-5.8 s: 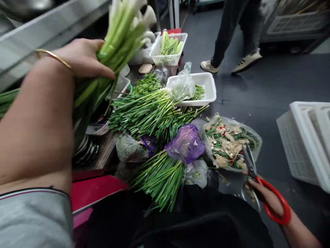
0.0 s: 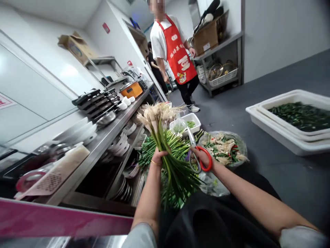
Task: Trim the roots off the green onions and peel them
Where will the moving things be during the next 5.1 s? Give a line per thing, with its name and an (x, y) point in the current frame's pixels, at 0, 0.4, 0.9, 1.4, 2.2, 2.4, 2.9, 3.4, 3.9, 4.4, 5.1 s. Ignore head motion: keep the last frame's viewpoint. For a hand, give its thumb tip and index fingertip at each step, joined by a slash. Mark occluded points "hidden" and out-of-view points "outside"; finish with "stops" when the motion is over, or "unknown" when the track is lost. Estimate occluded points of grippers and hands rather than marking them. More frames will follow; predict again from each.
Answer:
red-handled scissors: hidden (188, 160) (247, 155) (241, 156) (236, 157) (241, 159) (231, 157) (230, 156) (231, 156) (235, 157) (231, 156)
bunch of green onions: (168, 153) (177, 166) (175, 156) (193, 151) (200, 151) (199, 150) (201, 153) (203, 153) (201, 155) stops
left hand: (168, 153)/(169, 148) (183, 171)/(185, 164) (181, 161)/(180, 160) (199, 158)/(196, 157) (204, 154)/(201, 154) (204, 151)/(201, 152) (207, 154)/(203, 153) (209, 154)/(205, 154) (207, 155)/(204, 154) stops

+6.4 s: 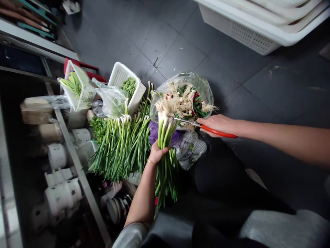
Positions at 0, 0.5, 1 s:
red-handled scissors: (204, 127) (206, 130) (210, 131)
right hand: (200, 131)/(200, 129) (202, 132)/(204, 128) (207, 134)/(208, 132)

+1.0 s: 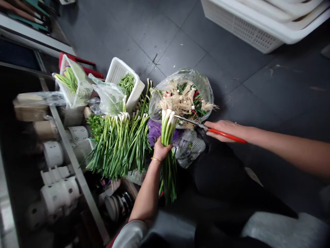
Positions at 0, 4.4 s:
red-handled scissors: (210, 130) (201, 119)
left hand: (171, 145)/(166, 140) (166, 148)/(171, 146)
right hand: (207, 133)/(208, 130) (199, 123)/(194, 118)

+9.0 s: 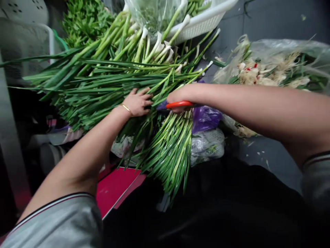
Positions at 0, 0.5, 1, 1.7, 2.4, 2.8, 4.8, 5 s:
red-handled scissors: (174, 105) (195, 124) (217, 145) (216, 135) (234, 108) (220, 136) hidden hidden
bunch of green onions: (137, 86) (126, 81) (130, 82) (130, 82) (130, 82) (130, 82) hidden hidden
purple plastic bag: (204, 117) (195, 108) (195, 108) (195, 108) (195, 108) (195, 108) hidden (212, 113)
single green onion: hidden hidden (158, 139) (162, 128) outside hidden hidden hidden
bunch of green onions: (170, 148) (170, 148) (170, 148) (170, 148) (170, 148) (171, 152) (111, 170) (101, 172)
left hand: (151, 107)/(151, 102) (135, 93)/(135, 88) (161, 134)/(163, 134) (174, 120)/(173, 115) (107, 8)/(101, 4) (194, 141)/(180, 130) (131, 188)/(132, 168) (114, 217)/(129, 175)

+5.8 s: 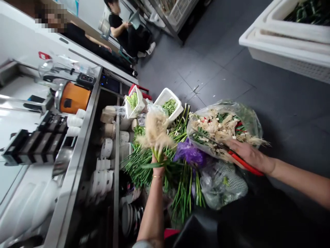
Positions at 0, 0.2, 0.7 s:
bunch of green onions: (157, 153) (159, 154) (178, 162)
left hand: (166, 157)/(162, 154) (167, 157)/(162, 155) (184, 167)/(179, 163)

